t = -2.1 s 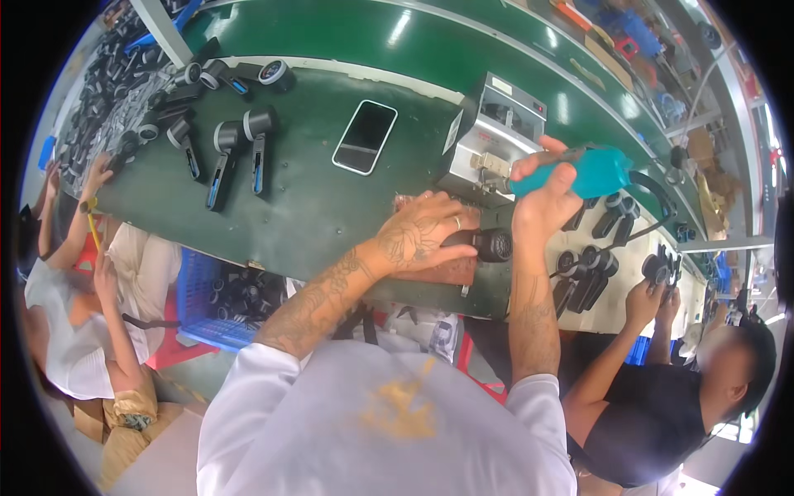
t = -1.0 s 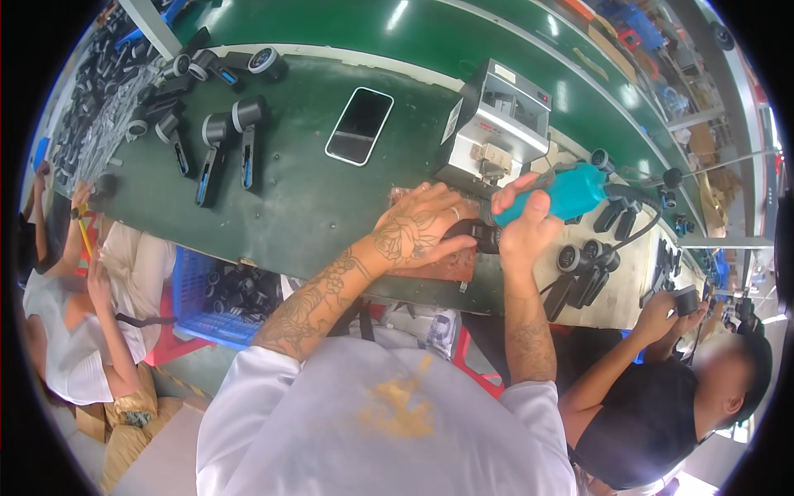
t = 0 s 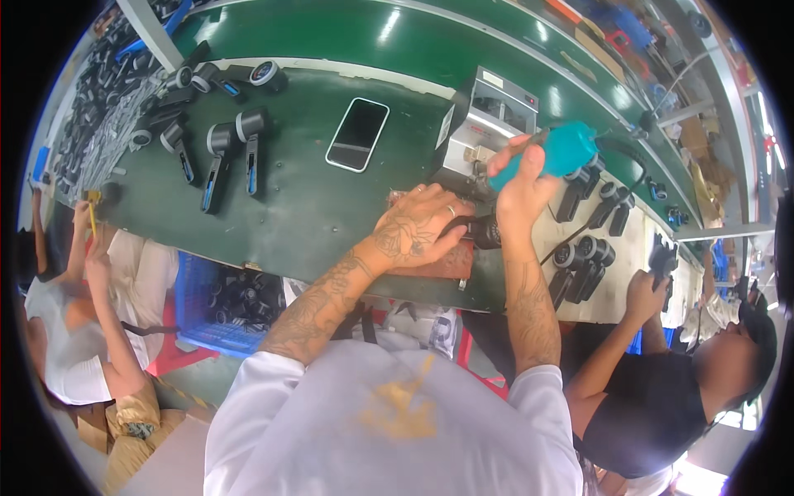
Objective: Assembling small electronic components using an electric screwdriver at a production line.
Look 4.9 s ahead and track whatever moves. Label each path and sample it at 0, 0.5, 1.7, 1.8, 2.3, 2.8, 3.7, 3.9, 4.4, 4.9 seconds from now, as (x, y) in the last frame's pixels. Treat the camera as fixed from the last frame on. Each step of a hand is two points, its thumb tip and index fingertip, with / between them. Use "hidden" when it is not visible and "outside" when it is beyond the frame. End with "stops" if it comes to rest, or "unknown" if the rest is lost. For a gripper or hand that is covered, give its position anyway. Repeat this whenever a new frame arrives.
teal electric screwdriver: (552, 154) (559, 214) (543, 309) (543, 320) (564, 349) (603, 209) (568, 194) (561, 196) (551, 195) (557, 158)
black handheld fan: (474, 231) (474, 232) hidden hidden (210, 111) stops
black handheld fan: hidden hidden (583, 273) (583, 273) (567, 285) (483, 237) (480, 234) stops
left hand: (461, 232)/(470, 215) (462, 235)/(471, 218) (497, 210)/(493, 194) (554, 267)/(545, 249) (554, 295)/(555, 279) (467, 243)/(465, 221) (469, 245)/(473, 216) stops
right hand: (531, 144)/(513, 143) (543, 210)/(521, 199) (528, 320)/(507, 288) (525, 334)/(503, 298) (555, 362)/(532, 325) (597, 210)/(566, 174) (554, 190)/(528, 174) (545, 193)/(523, 177) (539, 190)/(515, 185) (536, 146)/(521, 141)

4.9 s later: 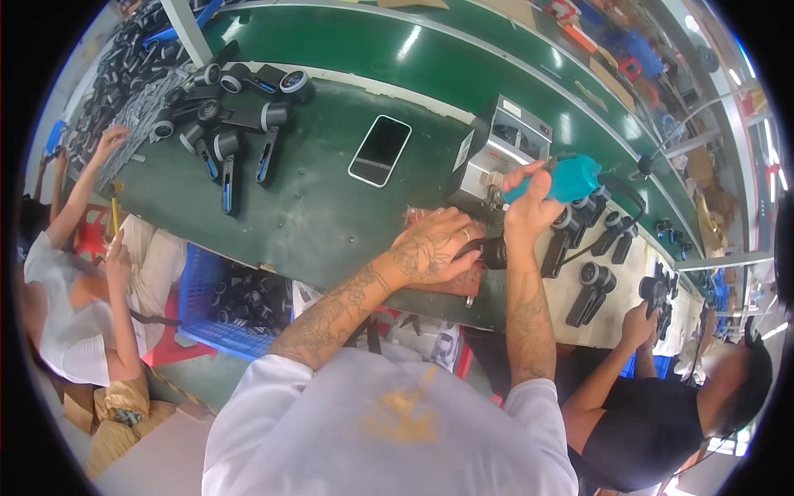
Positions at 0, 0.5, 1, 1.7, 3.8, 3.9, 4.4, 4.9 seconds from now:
teal electric screwdriver: (561, 181) (567, 231) (575, 255) (639, 182) hidden (554, 366) (563, 356) (548, 349)
black handheld fan: (484, 252) (483, 247) (493, 261) (496, 265) hidden hidden hidden hidden
left hand: (474, 257)/(479, 233) (473, 253)/(481, 231) (486, 268)/(490, 244) (482, 274)/(490, 253) (507, 260)/(511, 259) (501, 269)/(501, 274) (466, 337)/(476, 320) (563, 245)/(547, 222)
right hand: (542, 169)/(528, 164) (552, 228)/(531, 214) (560, 253)/(542, 236) (656, 158)/(635, 135) (625, 346)/(567, 310) (618, 361)/(570, 329) (553, 373)/(518, 335) (526, 366)/(512, 339)

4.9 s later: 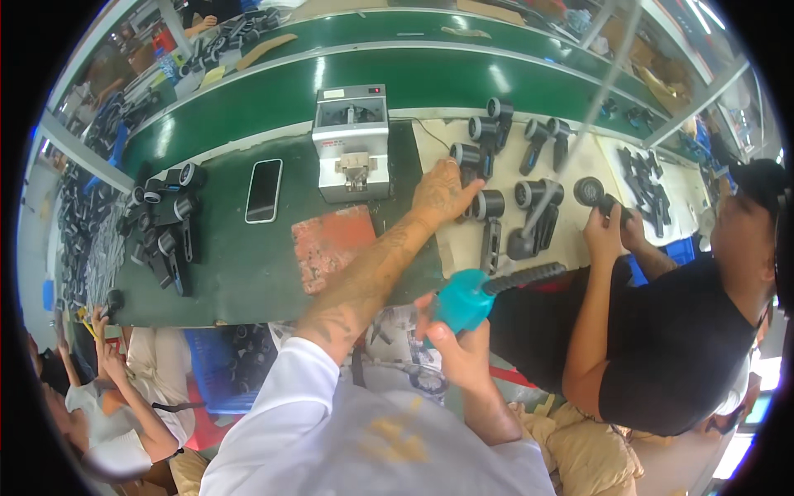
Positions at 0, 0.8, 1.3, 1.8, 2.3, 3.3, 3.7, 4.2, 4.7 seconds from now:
teal electric screwdriver: (459, 301) (463, 242) (413, 157) (395, 137) (380, 123) (391, 157) (382, 128) (398, 169) (398, 175)
black handheld fan: (466, 165) (355, 230) (329, 231) (318, 227) (328, 226) (322, 224) (324, 226) (323, 224) (317, 222)
left hand: (478, 186)/(454, 172) (377, 255)/(371, 236) (374, 252)/(367, 233) (371, 244)/(365, 226) (373, 243)/(367, 217) (369, 240)/(362, 216) (360, 233)/(364, 215) (360, 233)/(363, 214) (357, 231)/(357, 214)
right hand: (425, 329)/(418, 305) (444, 249)/(433, 230) (400, 155)/(389, 159) (380, 133)/(369, 134) (352, 128)/(355, 133) (365, 162)/(366, 164) (355, 128)/(356, 134) (371, 169)/(372, 170) (372, 182)/(373, 185)

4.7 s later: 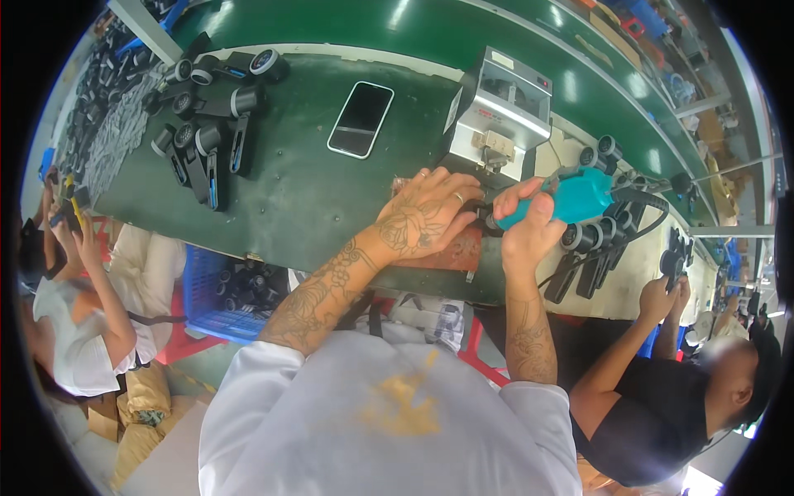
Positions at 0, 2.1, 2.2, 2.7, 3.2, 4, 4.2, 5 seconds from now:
teal electric screwdriver: (562, 201) (545, 286) (534, 257) (610, 247) (569, 138) (569, 188) (566, 185) (566, 138)
black handheld fan: (568, 250) (535, 240) (484, 240) (494, 243) (486, 227) stops
left hand: (469, 217)/(475, 198) (498, 263)/(500, 233) (489, 260)/(493, 231) (476, 251)/(479, 231) (479, 239)/(482, 209) (478, 236)/(479, 207) (480, 234)/(476, 207) (471, 223)/(481, 205)
right hand: (540, 195)/(524, 190) (527, 312)/(531, 287) (521, 284)/(518, 271) (606, 251)/(571, 206) (550, 129)/(532, 124) (550, 179)/(531, 171) (548, 179)/(526, 176) (544, 130)/(529, 131)

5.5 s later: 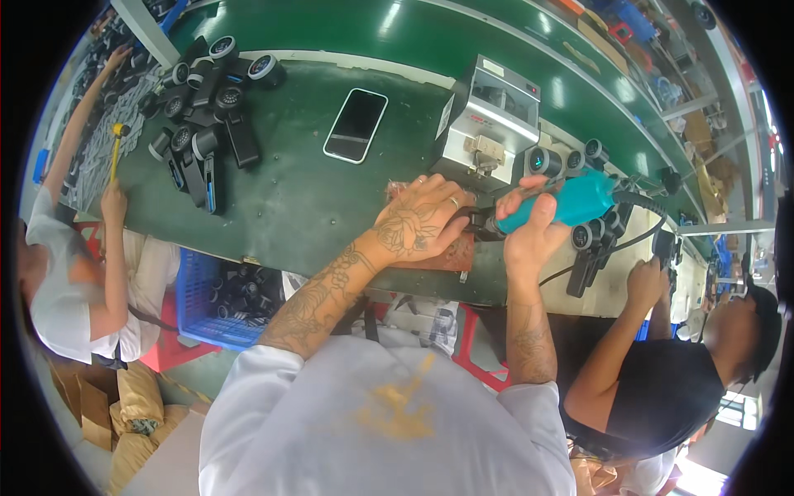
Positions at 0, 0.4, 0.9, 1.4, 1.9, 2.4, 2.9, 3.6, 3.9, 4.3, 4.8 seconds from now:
teal electric screwdriver: (564, 203) (550, 205) (577, 298) (581, 330) (583, 342) (582, 257) (562, 226) (563, 225) (562, 226) (562, 220) (554, 138)
black handheld fan: (474, 221) (466, 218) (291, 108) (246, 109) stops
black handheld fan: hidden hidden (541, 252) (541, 252) (544, 254) (482, 232) (471, 232) (473, 235) (472, 237) (472, 233) (473, 227)
left hand: (461, 221)/(471, 203) (459, 221)/(468, 201) (282, 145)/(268, 133) (511, 230)/(493, 212) (535, 278)/(532, 256) (462, 248)/(467, 226) (464, 247)/(465, 219) (462, 253)/(453, 233) (462, 254)/(456, 235) (467, 244)/(464, 221) unknown
right hand: (545, 194)/(525, 183) (534, 199)/(513, 195) (584, 310)/(548, 270) (575, 345)/(548, 301) (576, 356)/(552, 315) (580, 270)/(546, 219) (557, 233)/(525, 190) (551, 229)/(523, 188) (548, 232)/(521, 189) (553, 225)/(523, 183) (533, 127)/(518, 123)

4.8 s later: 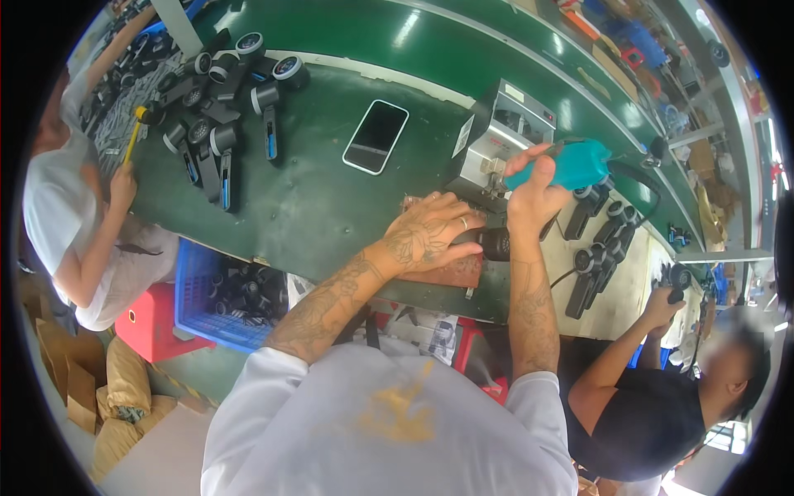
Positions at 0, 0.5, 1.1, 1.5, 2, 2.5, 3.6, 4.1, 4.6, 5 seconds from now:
teal electric screwdriver: (564, 166) (569, 202) (556, 204) (572, 171) (572, 203) (569, 234) (543, 316) (562, 359) (572, 334) (582, 279)
black handheld fan: hidden hidden hidden hidden hidden hidden (556, 257) (545, 249) (531, 266) (494, 251)
right hand: (546, 155)/(532, 149) (554, 192)/(535, 181) (539, 196)/(523, 193) (550, 156)/(536, 151) (555, 190)/(535, 182) (547, 224)/(529, 216) (531, 331)/(513, 295) (546, 372)/(532, 333) (558, 342)/(544, 311) (581, 289)/(545, 245)

